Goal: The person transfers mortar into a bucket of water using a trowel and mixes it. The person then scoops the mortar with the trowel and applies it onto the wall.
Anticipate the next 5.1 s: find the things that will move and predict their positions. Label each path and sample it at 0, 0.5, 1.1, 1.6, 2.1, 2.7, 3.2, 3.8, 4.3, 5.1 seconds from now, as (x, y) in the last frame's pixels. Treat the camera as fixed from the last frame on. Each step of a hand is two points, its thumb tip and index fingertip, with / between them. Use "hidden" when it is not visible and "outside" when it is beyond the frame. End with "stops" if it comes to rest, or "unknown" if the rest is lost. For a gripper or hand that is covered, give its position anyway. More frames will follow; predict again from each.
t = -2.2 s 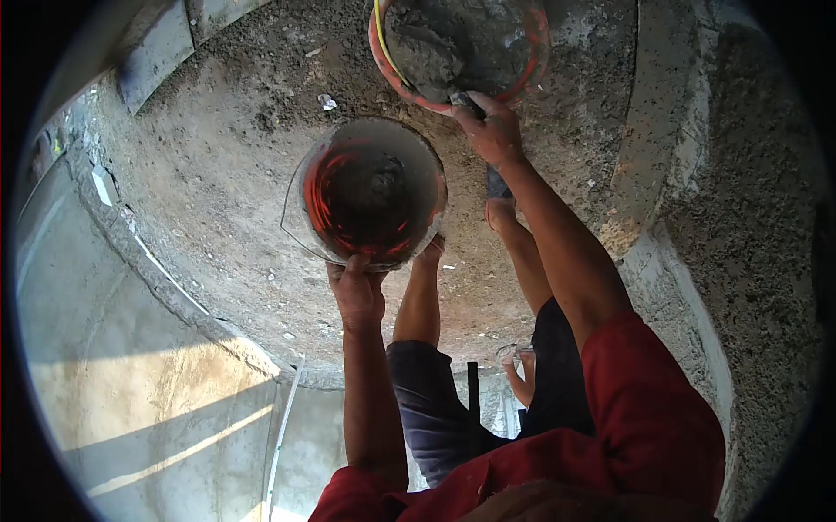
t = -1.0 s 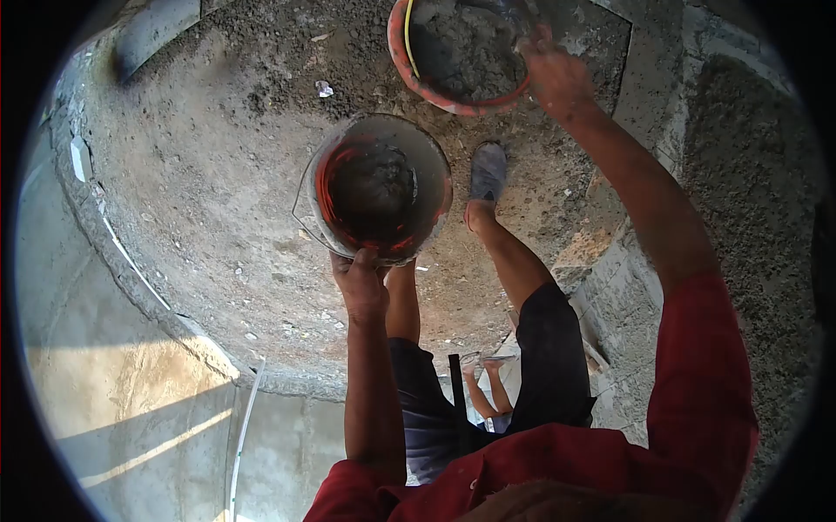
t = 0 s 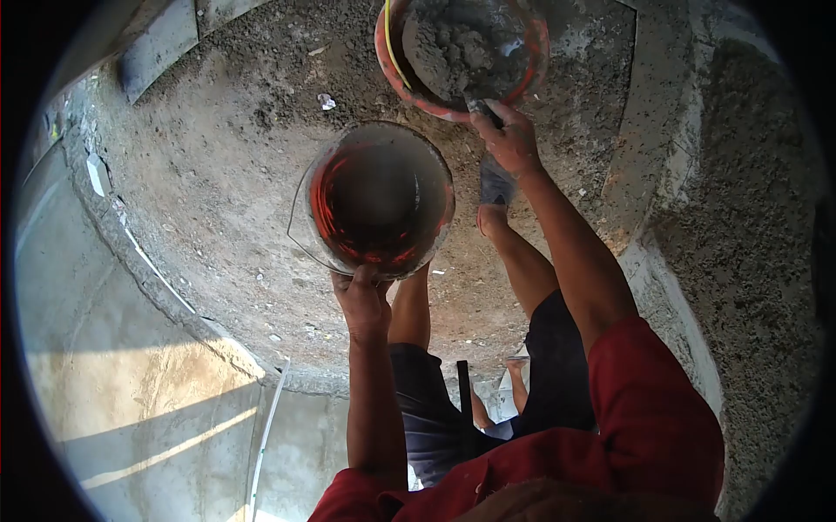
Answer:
mortar-coated bucket with wire handle: (380, 200) (397, 189) (402, 210) (407, 228) outside outside (478, 516) (475, 377) (459, 348) (460, 353)
trowel: (455, 74) (499, 70) (552, 91) (538, 103) outside outside (483, 480) (462, 384) (441, 350) (443, 356)
clear plastic cup: hidden hidden hidden hidden hidden hidden (399, 366) (399, 366) (406, 360) (411, 382)
left hand: (373, 265)/(354, 238) (391, 262)/(368, 232) (395, 305)/(363, 255) (404, 313)/(367, 267) outside outside outside (469, 384)/(479, 372) (464, 356)/(468, 348) (482, 362)/(474, 348)
right hand: (475, 115)/(481, 105) (540, 127)/(542, 108) (609, 191)/(620, 148) (558, 156)/(568, 132) outside (549, 519)/(534, 508) (396, 469)/(377, 459) (397, 387)/(399, 386) (401, 364)/(411, 369) (412, 386)/(417, 390)

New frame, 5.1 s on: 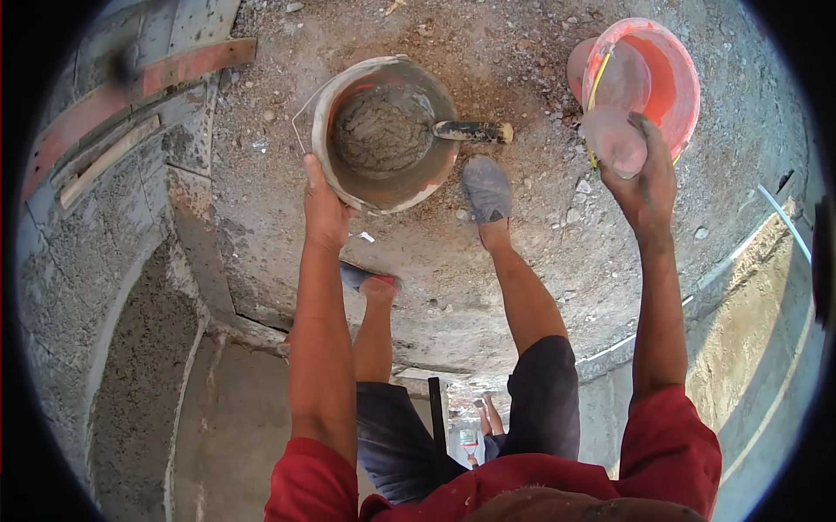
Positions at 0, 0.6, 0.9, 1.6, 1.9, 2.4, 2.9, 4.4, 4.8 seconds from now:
mortar-coated bucket with wire handle: (385, 134) (382, 138) (381, 140) (380, 143) (369, 148) (369, 154) (366, 158) stops
trowel: (447, 130) (443, 133) (440, 136) (380, 126) (420, 137) (377, 188) (356, 178) (391, 167) (378, 160)
clear plastic cup: (614, 141) (446, 201) (619, 137) (621, 86) stops
left hand: (307, 155)/(336, 149) (308, 157)/(338, 155) (305, 161)/(336, 157) (321, 163)/(341, 154) (311, 168)/(336, 162) (312, 181)/(335, 175) stops
right hand: (607, 160)/(635, 118) (465, 228)/(456, 179) (602, 171)/(628, 111) (421, 126)/(404, 113) (446, 147)/(455, 134) (421, 208)/(421, 186) (400, 181)/(386, 166) (406, 183)/(420, 168) (392, 189)/(414, 168)

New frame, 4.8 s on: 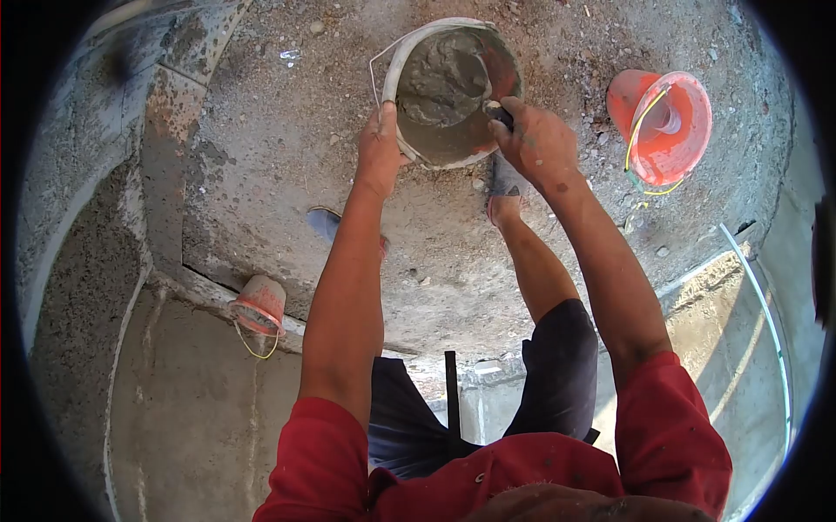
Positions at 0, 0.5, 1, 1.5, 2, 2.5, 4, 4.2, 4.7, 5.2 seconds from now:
mortar-coated bucket with wire handle: (452, 94) (452, 95) (454, 95) (454, 96) (366, 330) outside outside outside (294, 521) (266, 521)
trowel: (477, 99) (464, 112) (490, 91) (486, 69) (345, 357) outside outside outside outside hidden
left hand: (389, 100)/(402, 104) (388, 103)/(401, 105) (394, 105)/(401, 107) (417, 131)/(412, 120) (360, 409)/(338, 359) outside outside outside outside outside
right hand: (488, 131)/(507, 120) (477, 146)/(488, 135) (513, 136)/(523, 126) (512, 106)/(512, 89) (451, 402)/(427, 382) outside outside outside outside unknown

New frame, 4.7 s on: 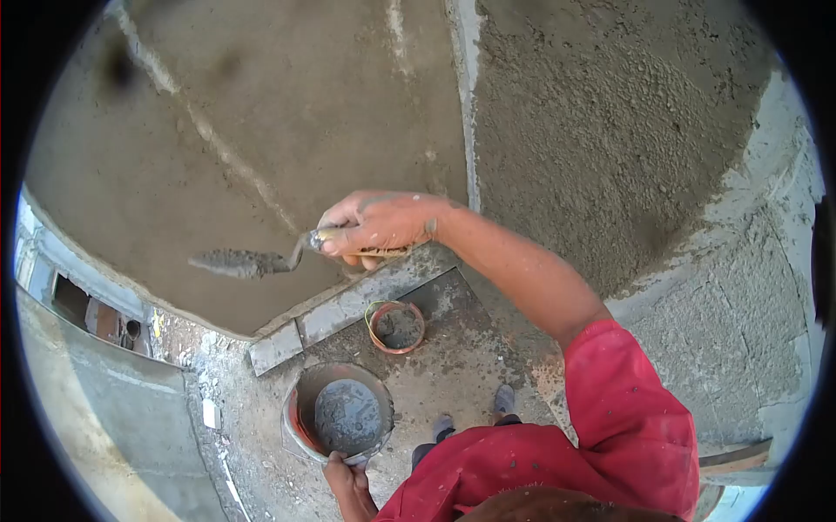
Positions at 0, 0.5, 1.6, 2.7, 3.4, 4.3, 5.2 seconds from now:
mortar-coated bucket with wire handle: (338, 412) (382, 414) (347, 426) (420, 380) (373, 411) (405, 388) (379, 426)
trowel: (281, 258) (547, 79) (357, 414) (442, 392) (379, 176) (428, 355) (454, 224)
left hand: (342, 455)/(338, 443) (384, 454)/(380, 443) (350, 470)/(347, 461) (412, 430)/(400, 414) (380, 454)/(373, 443) (402, 439)/(373, 413) (383, 470)/(371, 456)
right hand: (332, 254)/(340, 253) (589, 122)/(585, 108) (412, 413)/(397, 390) (480, 396)/(467, 375) (432, 170)/(423, 169) (469, 362)/(457, 351) (521, 211)/(501, 209)

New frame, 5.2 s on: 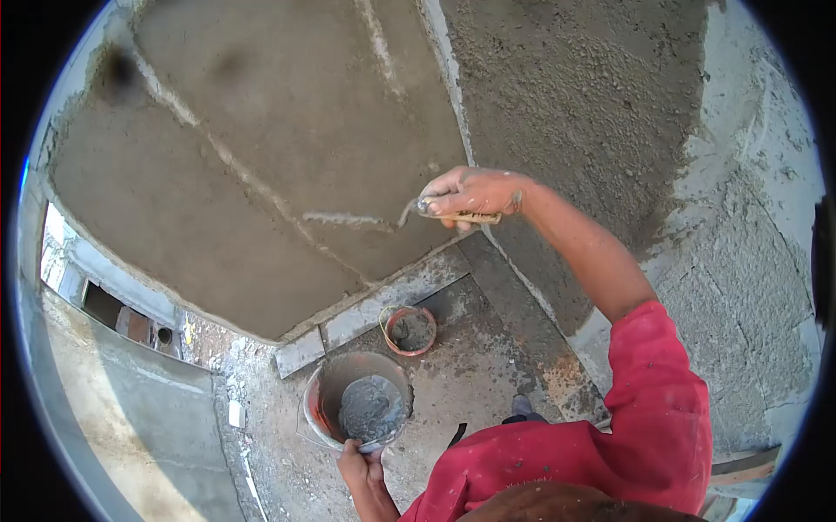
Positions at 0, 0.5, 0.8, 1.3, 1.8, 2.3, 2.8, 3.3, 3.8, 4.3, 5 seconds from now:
mortar-coated bucket with wire handle: (358, 402) (408, 394) (418, 403) (377, 441) (368, 432) (404, 423) (378, 443) (347, 437) (411, 404) (459, 338) (391, 367)
trowel: (385, 219) (495, 266) (447, 399) (390, 461) (607, 53) (446, 396) (407, 424) (360, 453) (486, 332) (492, 308) (403, 380)
left hand: (356, 441)/(350, 430) (403, 436)/(381, 416) (409, 453)/(384, 425) (366, 485)/(351, 460) (366, 473)/(357, 456) (394, 469)/(370, 445) (373, 482)/(351, 459) (344, 474)/(322, 461) (404, 424)/(390, 418) (443, 369)/(435, 354) (383, 399)/(369, 386)
right hand: (435, 204)/(433, 205) (553, 282)/(549, 258) (483, 399)/(470, 387) (429, 457)/(423, 439) (620, 95)/(612, 91) (490, 393)/(483, 382) (440, 432)/(430, 419) (388, 453)/(380, 440) (512, 337)/(509, 331) (526, 313)/(517, 301) (428, 390)/(422, 374)

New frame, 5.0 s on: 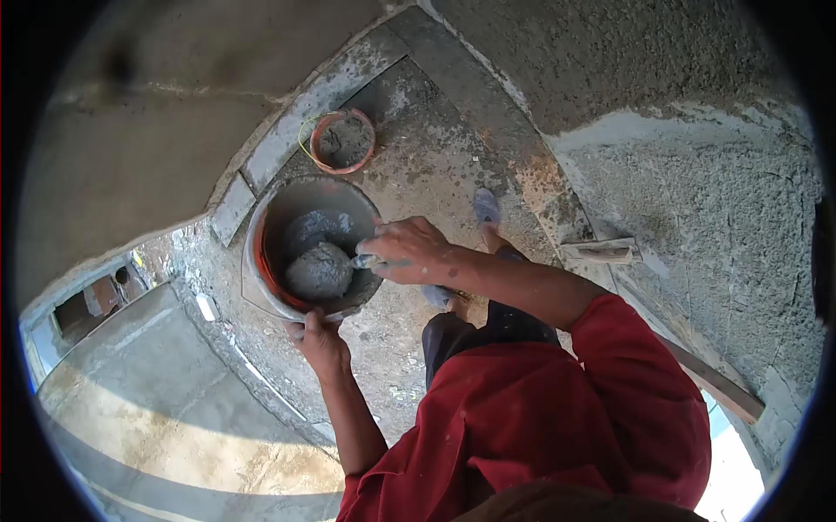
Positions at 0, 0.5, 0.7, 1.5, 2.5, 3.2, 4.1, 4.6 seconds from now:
mortar-coated bucket with wire handle: (315, 248) (381, 246) (413, 207) (325, 328) (512, 224) (405, 246) (441, 263) (429, 308)
trowel: (338, 268) (566, 74) (559, 93) (344, 338) (536, 197) (418, 257) (631, 160) (441, 275)
left hand: (319, 310)/(294, 290) (378, 289)/(354, 269) (400, 257)/(377, 233) (327, 383)/(300, 358) (487, 278)/(471, 251) (394, 315)/(369, 289) (430, 311)/(407, 289) (414, 367)/(394, 342)
right hand: (381, 272)/(364, 246) (578, 115)/(577, 108) (610, 128)/(609, 105) (385, 346)/(369, 323) (563, 236)/(558, 210) (460, 266)/(445, 241) (661, 208)/(661, 180) (491, 326)/(473, 303)

